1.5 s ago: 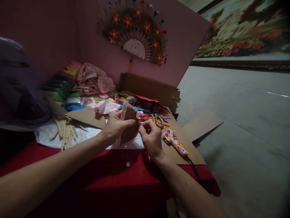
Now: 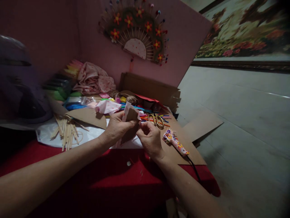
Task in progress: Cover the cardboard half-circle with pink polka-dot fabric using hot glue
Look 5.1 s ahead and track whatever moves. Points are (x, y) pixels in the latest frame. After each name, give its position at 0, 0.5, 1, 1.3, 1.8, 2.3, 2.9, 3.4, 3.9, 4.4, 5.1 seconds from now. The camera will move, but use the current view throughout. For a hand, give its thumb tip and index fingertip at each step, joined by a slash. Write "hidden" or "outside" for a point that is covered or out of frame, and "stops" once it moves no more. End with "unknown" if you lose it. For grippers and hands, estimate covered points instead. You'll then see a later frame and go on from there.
cardboard half-circle covered in pink fabric: (128, 125) (129, 127) (128, 128) (128, 129) (129, 130) (128, 132) stops
left hand: (139, 122)/(137, 118) (138, 119)/(136, 115) (138, 121)/(137, 115) (138, 122)/(136, 116) (141, 124)/(139, 119) (140, 121)/(139, 120) (141, 117)/(140, 123) (142, 121)/(141, 126) (141, 118)/(139, 125) (140, 118)/(140, 127) (140, 115)/(139, 124)
right hand: (138, 128)/(139, 131) (142, 119)/(141, 126) (141, 123)/(143, 134) (141, 124)/(143, 134) (142, 119)/(143, 130) (140, 122)/(142, 133) (145, 119)/(142, 125) (143, 122)/(143, 126) (143, 121)/(143, 133) (138, 123)/(139, 132) (140, 121)/(138, 131)

